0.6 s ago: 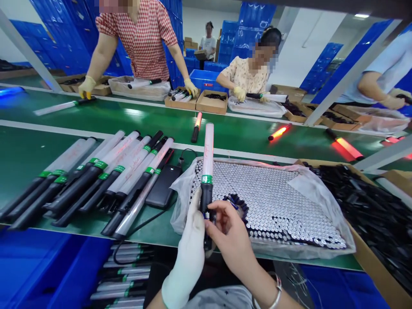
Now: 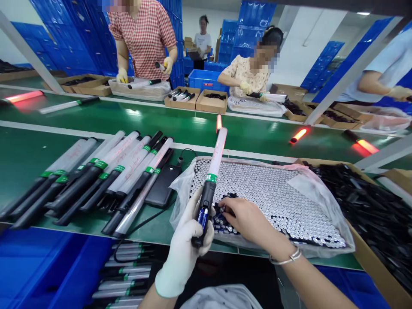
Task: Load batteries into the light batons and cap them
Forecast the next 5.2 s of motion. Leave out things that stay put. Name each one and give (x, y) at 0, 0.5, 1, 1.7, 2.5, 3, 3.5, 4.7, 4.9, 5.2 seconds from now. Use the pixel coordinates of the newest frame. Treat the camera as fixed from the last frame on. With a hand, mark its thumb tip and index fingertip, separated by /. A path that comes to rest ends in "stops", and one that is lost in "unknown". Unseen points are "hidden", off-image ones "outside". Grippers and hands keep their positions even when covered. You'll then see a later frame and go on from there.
light baton with black handle and green band: (210, 184) (218, 186) (227, 187) (239, 188) hidden hidden (285, 174) (239, 168) (241, 168) (242, 165)
blue battery: (220, 209) (214, 214) (208, 218) (230, 227) hidden hidden (277, 203) hidden hidden hidden
black battery cover: hidden hidden hidden hidden hidden hidden (351, 187) (231, 216) (232, 214) (235, 210)
left hand: (205, 228)/(200, 189) (205, 204)/(207, 194) unknown
right hand: (227, 212)/(219, 206) (220, 214)/(215, 209) (215, 218)/(208, 212) (273, 219)/(266, 213) (403, 213)/(381, 206) (348, 193)/(349, 182) (342, 192)/(338, 182) (241, 210)/(233, 203) (242, 209)/(235, 201) (244, 205)/(238, 198)

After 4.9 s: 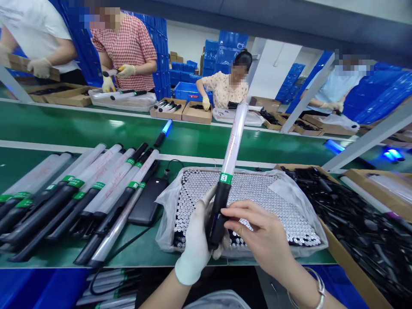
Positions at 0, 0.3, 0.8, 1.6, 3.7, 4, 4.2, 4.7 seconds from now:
light baton with black handle and green band: (225, 179) (227, 175) (234, 176) (236, 188) (225, 140) (209, 119) (187, 110) (200, 128)
left hand: (202, 199)/(213, 186) (203, 193)/(216, 182) (217, 198)/(221, 184) (225, 232)/(227, 208) unknown
right hand: (227, 220)/(220, 213) (229, 216)/(223, 210) (231, 214)/(231, 196) (224, 197)/(224, 182) (218, 144)/(220, 145) (213, 146)/(214, 130) (197, 156)/(198, 134) (205, 169)/(206, 153)

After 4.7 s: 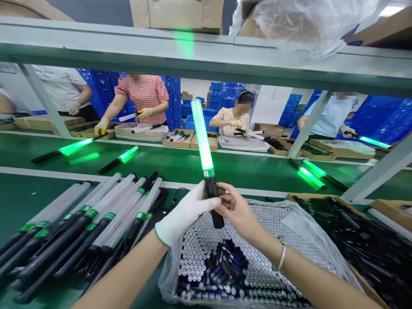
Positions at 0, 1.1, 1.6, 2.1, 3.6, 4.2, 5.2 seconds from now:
light baton with black handle and green band: (208, 167) (221, 155) (225, 160) (300, 189) stops
light baton with black handle and green band: hidden hidden hidden hidden (200, 215) (205, 221) (205, 223)
blue battery: hidden hidden hidden hidden hidden (235, 252) (206, 259)
left hand: (222, 196)/(224, 183) (215, 168)/(211, 164) (216, 176)/(211, 173) (134, 236)/(139, 222) (188, 246)/(191, 225) (212, 266)/(192, 233) (202, 254)/(197, 232)

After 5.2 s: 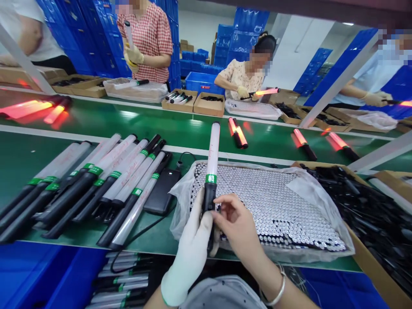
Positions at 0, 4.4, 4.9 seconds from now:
right hand: (215, 208)/(215, 204) (344, 171)/(346, 168) (339, 164)/(336, 164)

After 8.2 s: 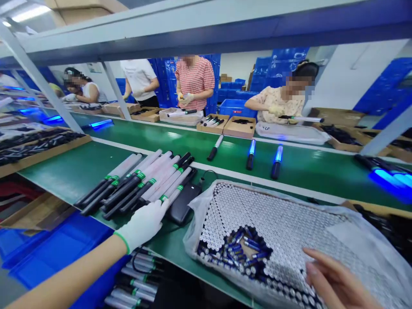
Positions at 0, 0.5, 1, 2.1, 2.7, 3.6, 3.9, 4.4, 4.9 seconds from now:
light baton with black handle and green band: (173, 197) (186, 191) (218, 222) (175, 199) (142, 183) (71, 203) (142, 171) (146, 180) (199, 192)
pair of light batons with green bands: (168, 177) (168, 177) (168, 177) (168, 177) (176, 188) (170, 166) (167, 190) (164, 191) (164, 191)
left hand: (156, 218)/(168, 205) (146, 206)/(161, 195) (193, 187)/(211, 182) (166, 224)/(169, 197) (136, 202)/(134, 188) (82, 222)/(79, 209) (139, 197)/(141, 174) (140, 201)/(143, 181) (199, 214)/(198, 193)

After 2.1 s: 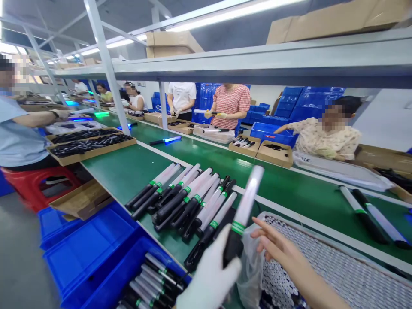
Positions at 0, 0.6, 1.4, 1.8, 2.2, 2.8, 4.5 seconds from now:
light baton with black handle and green band: (239, 226) (196, 196) (144, 206) (206, 186) (205, 195) (274, 226) (316, 235)
pair of light batons with green bands: (211, 204) (214, 206) (220, 184) (220, 210) (215, 210) stops
left hand: (232, 255)/(229, 220) (193, 216)/(187, 200) (158, 230)/(145, 212) (203, 214)/(203, 189) (200, 217)/(199, 195) (287, 257)/(267, 226) (307, 284)/(293, 252)
right hand: (259, 232)/(251, 219) (223, 189)/(218, 186) (241, 182)/(239, 178) (209, 201)/(212, 209) (212, 210)/(209, 211) (315, 303)/(301, 296) outside

